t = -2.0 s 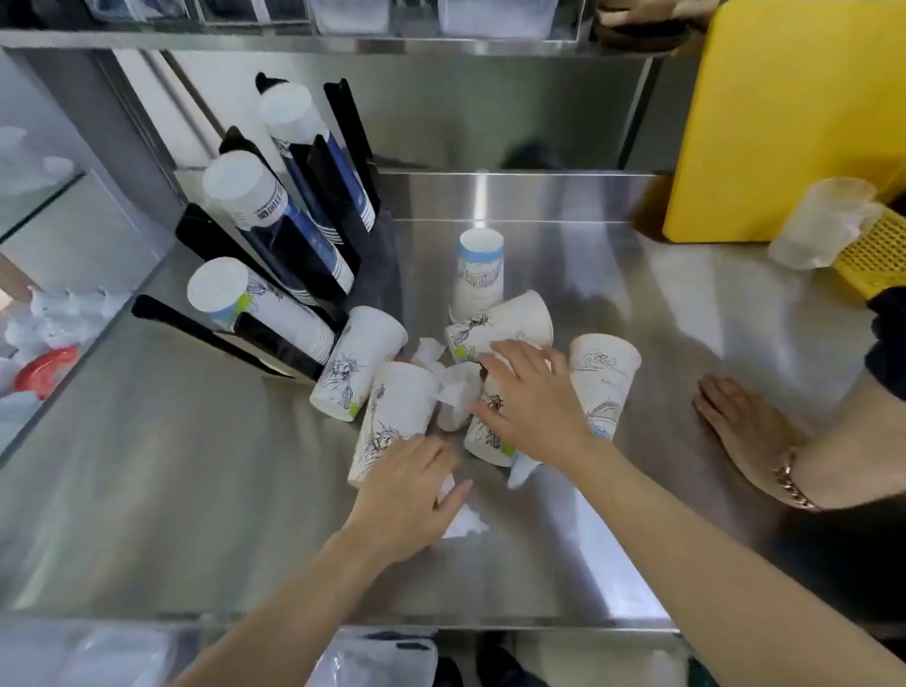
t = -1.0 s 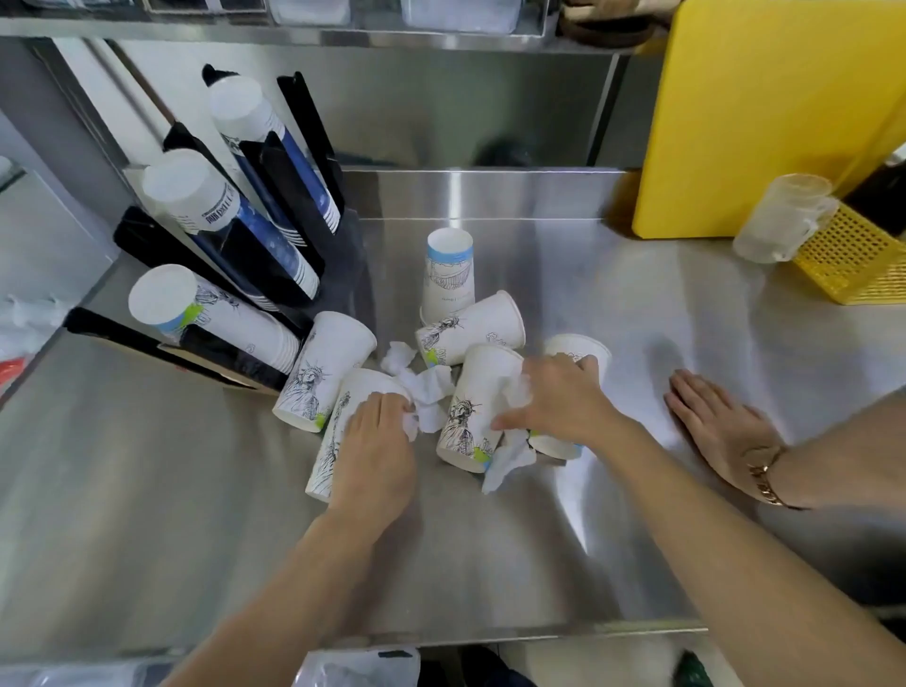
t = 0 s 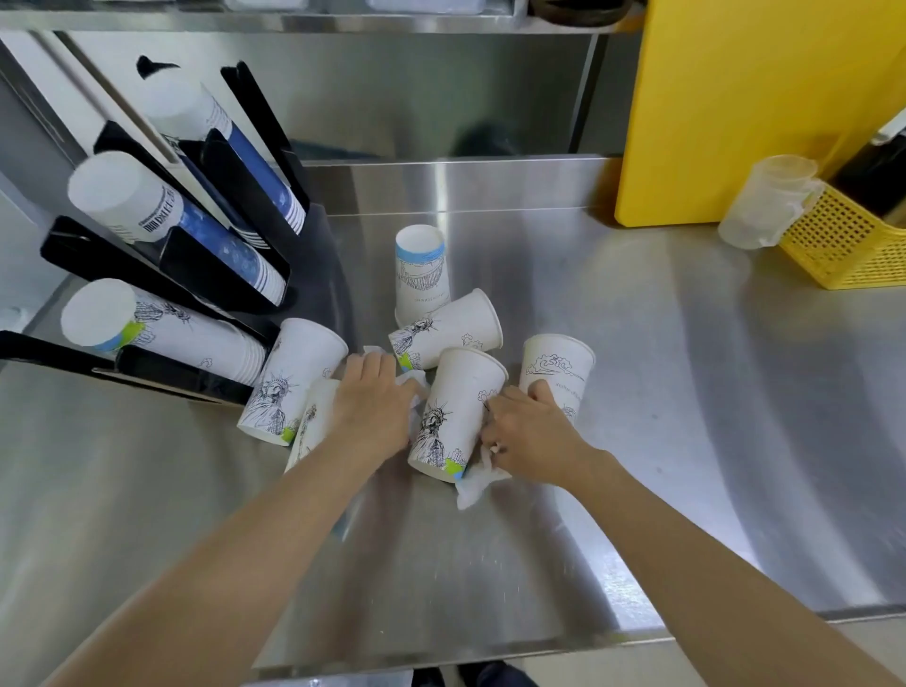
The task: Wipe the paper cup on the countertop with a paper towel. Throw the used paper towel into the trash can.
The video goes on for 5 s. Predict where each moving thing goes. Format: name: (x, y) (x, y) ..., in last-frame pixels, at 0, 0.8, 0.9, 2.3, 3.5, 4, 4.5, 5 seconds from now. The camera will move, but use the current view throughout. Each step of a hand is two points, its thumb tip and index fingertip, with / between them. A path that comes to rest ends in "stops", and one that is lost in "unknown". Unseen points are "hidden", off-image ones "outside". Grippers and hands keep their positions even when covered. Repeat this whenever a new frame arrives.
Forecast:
crumpled white paper towel: (413, 385) (422, 383) (432, 377) (209, 410) outside hidden hidden hidden
crumpled white paper towel: (478, 479) (465, 371) (463, 366) (330, 309) outside hidden hidden hidden
crumpled white paper towel: (411, 382) (375, 363) (374, 360) (210, 409) outside hidden hidden hidden
left hand: (406, 409)/(404, 376) (412, 390)/(416, 382) (418, 383)/(412, 379) (224, 375)/(241, 391) outside outside outside (155, 571)/(97, 488)
right hand: (510, 473)/(506, 464) (473, 342)/(471, 337) (464, 327)/(455, 332) (348, 291)/(328, 281) outside outside outside (186, 523)/(183, 378)

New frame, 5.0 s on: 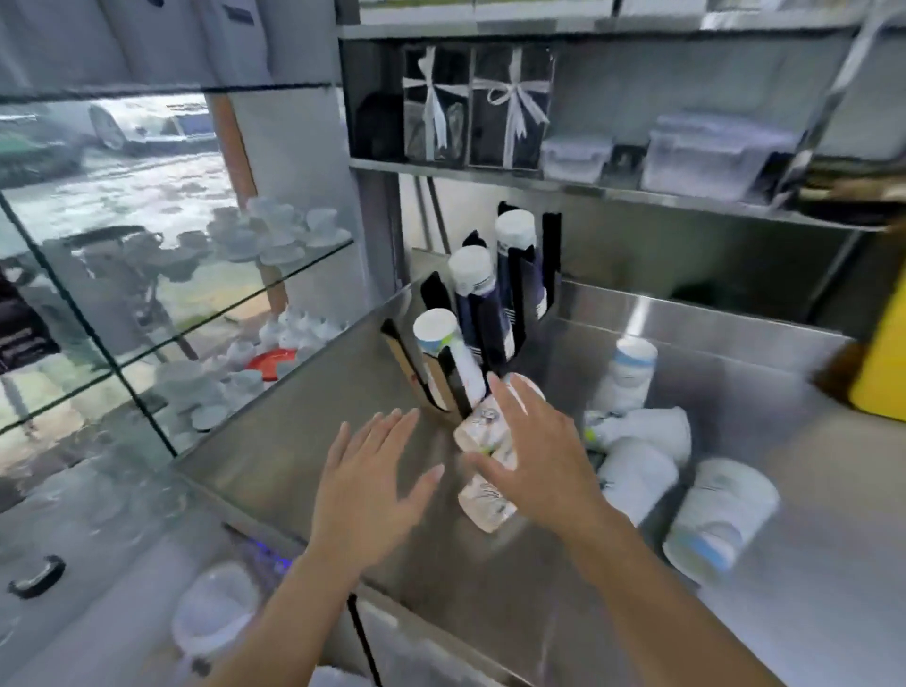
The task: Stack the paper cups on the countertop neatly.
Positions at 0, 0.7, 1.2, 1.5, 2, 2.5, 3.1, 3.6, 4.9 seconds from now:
white printed paper cup: (719, 518) (742, 522) (774, 481) (776, 486) stops
white printed paper cup: (633, 482) (633, 482) (633, 482) (633, 482) (643, 490) (624, 499) (806, 366) (771, 472) hidden
left hand: (442, 463)/(416, 411) (747, 521)/(724, 458) (777, 530)/(742, 443) (762, 544)/(741, 475) (668, 448)/(628, 424) (643, 477)/(611, 477) (808, 401)/(774, 339) (777, 530)/(747, 437) (641, 426)/(618, 412)
right hand: (461, 447)/(489, 367) (755, 491)/(816, 469) (763, 505)/(811, 456) (771, 519)/(837, 464) (709, 482)/(707, 470) (620, 496)/(659, 478) (787, 391)/(895, 321) (762, 525)/(822, 462) (616, 432)/(661, 427)

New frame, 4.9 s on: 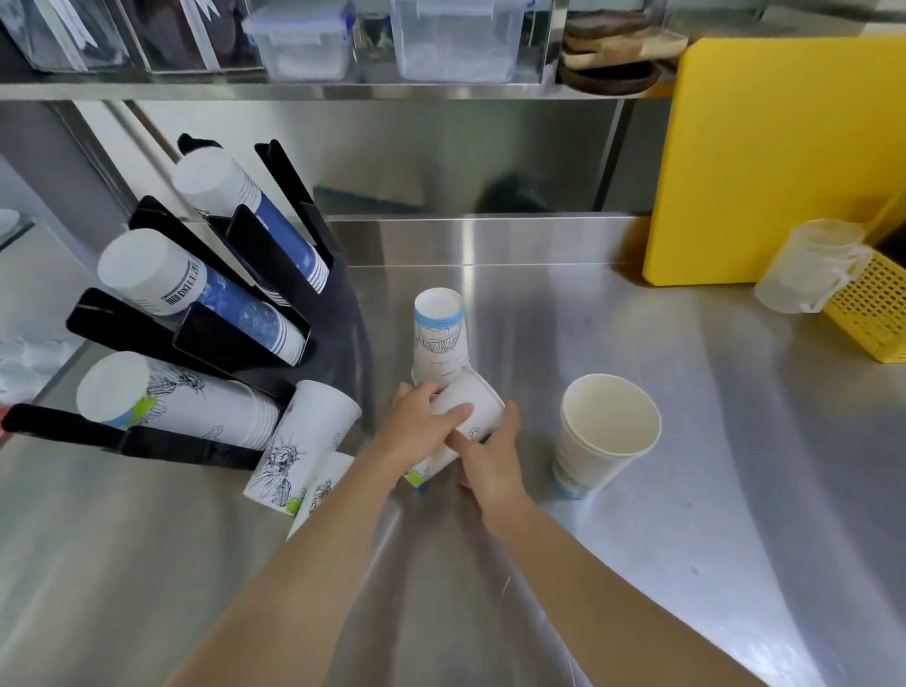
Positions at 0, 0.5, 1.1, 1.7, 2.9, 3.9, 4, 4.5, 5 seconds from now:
white printed paper cup: (456, 422) (580, 281) (620, 415) hidden hidden hidden hidden hidden hidden
white printed paper cup: (320, 492) (320, 492) (320, 492) (320, 492) (673, 334) hidden hidden hidden hidden
white printed paper cup: (302, 446) (302, 446) (302, 446) (302, 446) (302, 446) (302, 446) (302, 446) (314, 425) (329, 438)
left hand: (469, 402)/(444, 385) (623, 294)/(535, 204) (631, 471)/(581, 369) (405, 425)/(362, 381) (660, 335)/(635, 221) (504, 421)/(472, 367) (426, 416)/(386, 375) (309, 442)/(278, 435) (323, 435)/(317, 424)
right hand: (442, 424)/(490, 391) (550, 313)/(656, 217) (612, 472)/(648, 401) (397, 462)/(439, 382) (641, 352)/(760, 249) (534, 434)/(569, 381) (467, 438)/(491, 382) (296, 460)/(365, 397) (320, 479)/(338, 374)

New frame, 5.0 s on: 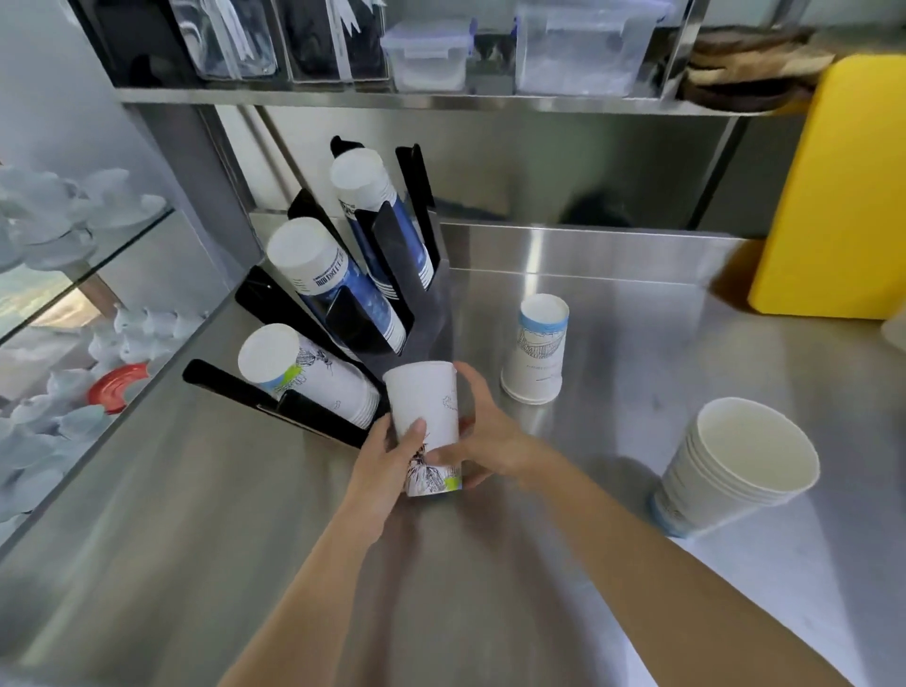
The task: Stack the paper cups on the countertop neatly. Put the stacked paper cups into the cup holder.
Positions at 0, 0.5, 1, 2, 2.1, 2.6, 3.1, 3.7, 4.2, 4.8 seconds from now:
white printed paper cup: (719, 482) (719, 482) (719, 482) (650, 441) (635, 429) (592, 306) (532, 314) (515, 349) (426, 201) (206, 297)
white printed paper cup: (426, 426) (718, 296) (752, 423) hidden hidden hidden hidden hidden hidden hidden
left hand: (427, 422)/(419, 411) (745, 348)/(684, 258) (779, 481)/(741, 388) (611, 418)/(655, 341) (597, 390)/(618, 332) (608, 360)/(563, 269) (560, 351)/(541, 308) (552, 403)/(519, 362) (487, 301)/(404, 225) (295, 370)/(221, 318)
right hand: (425, 462)/(445, 366) (692, 369)/outside (755, 479)/(832, 390) (709, 348)/(696, 371) (691, 333)/(654, 368) (619, 311)/(599, 338) (568, 303)/(566, 347) (552, 348)/(524, 359) (479, 213)/(436, 226) (279, 309)/(254, 233)

